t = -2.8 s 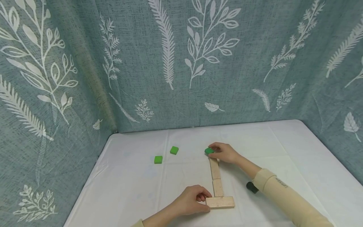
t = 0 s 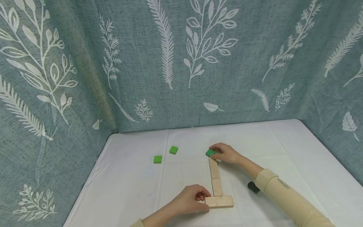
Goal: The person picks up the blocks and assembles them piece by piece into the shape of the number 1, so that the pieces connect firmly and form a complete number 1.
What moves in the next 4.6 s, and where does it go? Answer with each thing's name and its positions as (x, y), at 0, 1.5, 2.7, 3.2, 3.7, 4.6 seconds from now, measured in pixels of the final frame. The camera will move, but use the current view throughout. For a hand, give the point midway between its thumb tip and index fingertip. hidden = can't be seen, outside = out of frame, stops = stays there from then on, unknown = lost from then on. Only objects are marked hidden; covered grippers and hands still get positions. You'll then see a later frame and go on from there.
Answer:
left hand: (202, 200) (179, 156) (168, 148) (167, 147) (168, 148) (174, 147)

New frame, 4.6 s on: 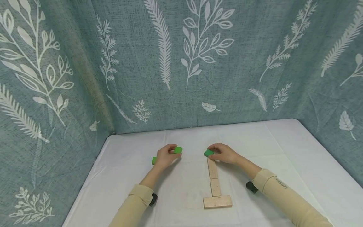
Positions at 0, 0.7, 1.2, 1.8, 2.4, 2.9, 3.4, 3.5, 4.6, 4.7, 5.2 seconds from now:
light green square block: (178, 150) (188, 153) (195, 155) (199, 157) stops
left hand: (172, 148) (182, 151) (189, 153) (193, 155) (194, 155) (195, 154) (194, 153) (193, 152) (180, 149) (177, 149) (162, 148)

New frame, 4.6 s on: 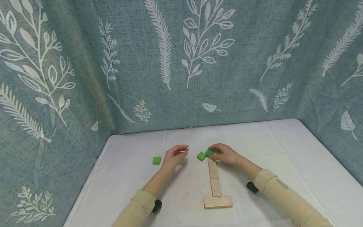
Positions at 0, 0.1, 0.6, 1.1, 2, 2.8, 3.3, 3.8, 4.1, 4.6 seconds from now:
light green square block: (157, 160) (157, 160) hidden hidden (157, 160) (157, 160) (157, 160) (159, 158) (161, 157) (166, 156)
left hand: (181, 148) (178, 148) (163, 147) (156, 149) (150, 153) (153, 157) (153, 157) (154, 156) (156, 154) (161, 153)

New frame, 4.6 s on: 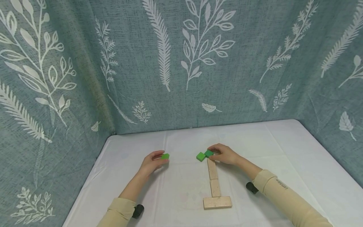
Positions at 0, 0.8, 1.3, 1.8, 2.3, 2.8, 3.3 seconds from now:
light green square block: (165, 156) (177, 156) (184, 156) (189, 157) (191, 158) stops
left hand: (160, 154) (171, 153) (178, 154) (183, 155) (186, 156) stops

